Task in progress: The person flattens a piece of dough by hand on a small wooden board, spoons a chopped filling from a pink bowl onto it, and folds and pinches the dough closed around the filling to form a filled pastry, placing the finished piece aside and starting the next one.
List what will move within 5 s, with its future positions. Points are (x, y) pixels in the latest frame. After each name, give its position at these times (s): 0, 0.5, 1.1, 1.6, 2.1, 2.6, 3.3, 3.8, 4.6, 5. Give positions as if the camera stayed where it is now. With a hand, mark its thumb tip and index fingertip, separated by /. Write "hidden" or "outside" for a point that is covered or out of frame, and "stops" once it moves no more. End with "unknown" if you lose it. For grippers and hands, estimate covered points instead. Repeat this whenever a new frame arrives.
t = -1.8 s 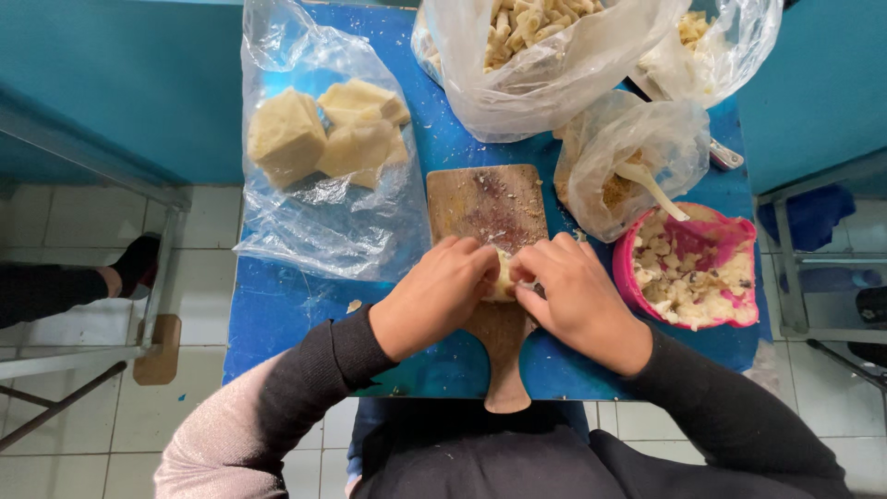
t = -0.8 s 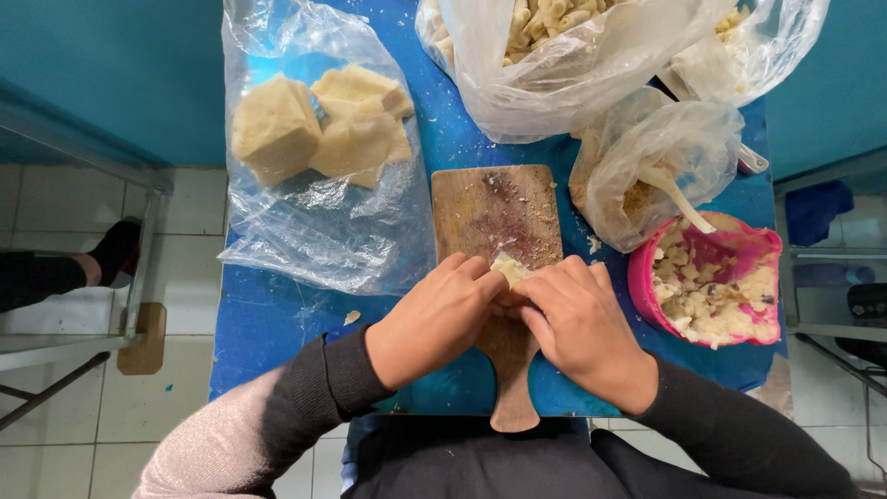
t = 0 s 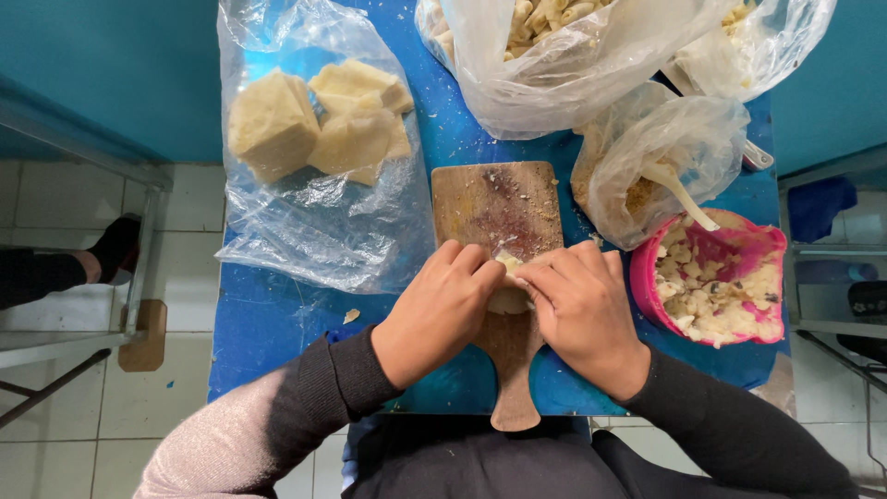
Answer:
thin dough wrapper: (509, 268) (507, 263) (522, 241) hidden hidden hidden hidden hidden hidden hidden
cream plastic spoon: (679, 191) (679, 191) (679, 191) (679, 191) (679, 191) (697, 177) (689, 191) (568, 264) (706, 185) (683, 192)
left hand: (479, 297)/(487, 288) (482, 291)/(490, 274) (485, 270)/(493, 229) (488, 263)/(488, 239) (473, 256)/(476, 240) (481, 277)/(467, 269) (494, 279)/(487, 271) (488, 284)/(488, 261) (495, 280)/(499, 255) (498, 282)/(509, 253)
right hand: (525, 285)/(521, 274) (525, 278)/(513, 261) (544, 253)/(539, 220) (715, 51)/outside (678, 219)/(701, 189) (722, 167)/(715, 167) (753, 185)/(737, 183) (630, 268)/(618, 252) (734, 212)/(720, 190) (552, 281)/(556, 266)

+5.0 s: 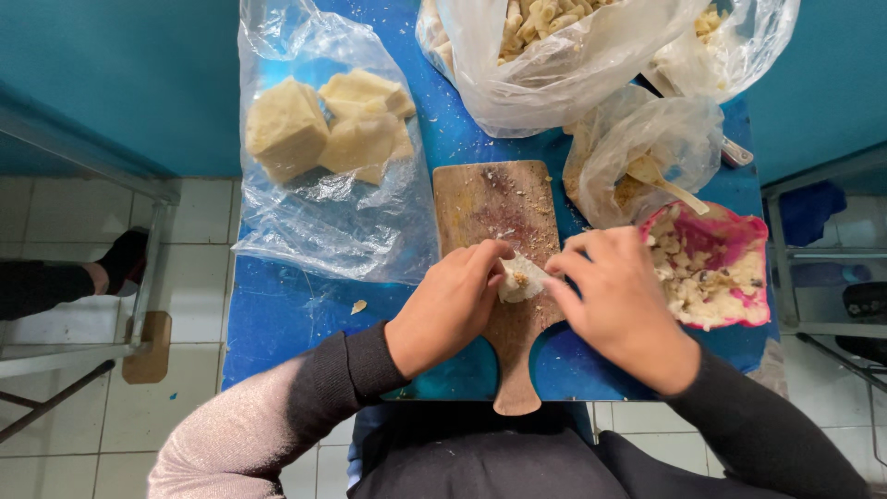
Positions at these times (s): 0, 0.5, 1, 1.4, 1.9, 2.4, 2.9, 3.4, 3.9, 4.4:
thin dough wrapper: (520, 279) (517, 281) (512, 277) (510, 276) (507, 277) (503, 271) (508, 266) (507, 263) stops
left hand: (498, 281)/(508, 253) (500, 290)/(510, 263) (495, 308)/(514, 286) (495, 306)/(512, 289) (484, 303)/(497, 290) (498, 322)/(495, 291) (500, 294)/(498, 288) (491, 284)/(501, 274) (496, 275)/(495, 271) (491, 283)/(499, 274)
right hand: (550, 280)/(553, 265) (535, 290)/(539, 278) (533, 298)/(528, 265) (524, 296)/(529, 267) (543, 311)/(526, 288) (519, 292)/(518, 278) (520, 288)/(520, 280) (526, 278)/(519, 267) (520, 269)/(521, 265) (521, 272)/(518, 267)

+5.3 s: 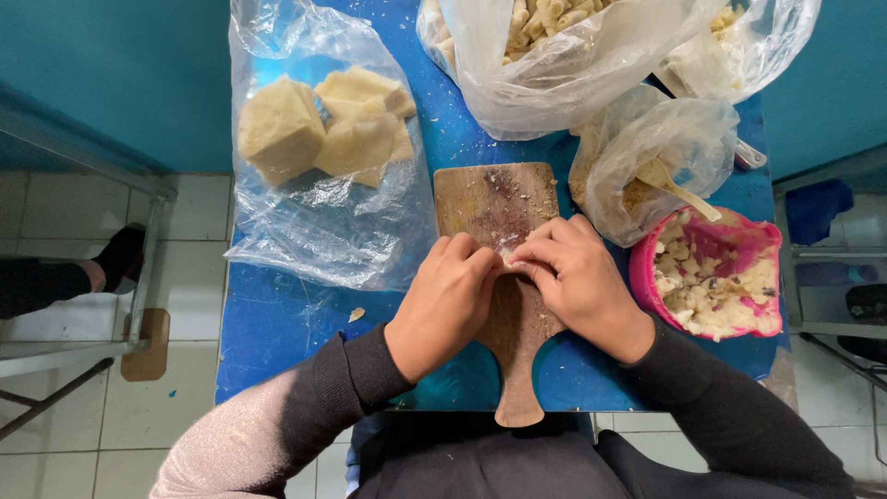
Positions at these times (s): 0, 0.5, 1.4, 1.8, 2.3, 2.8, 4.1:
thin dough wrapper: (507, 259) (507, 253) (498, 239) (503, 236) (513, 231) hidden hidden
clear plastic bag of dough wrappers: (330, 154) (330, 154) (330, 154) (330, 154) (330, 154) (330, 154) (318, 126)
left hand: (492, 275)/(496, 269) (491, 272)/(495, 267) (477, 265)/(492, 226) (477, 261)/(492, 225) (493, 243)/(494, 230) (518, 6)/outside (353, 153)/(357, 131)
right hand: (519, 265)/(518, 259) (520, 263)/(513, 256) (530, 261)/(505, 230) (520, 242)/(515, 226) (532, 228)/(518, 216) (522, 233)/(512, 213) (509, 249)/(504, 228)

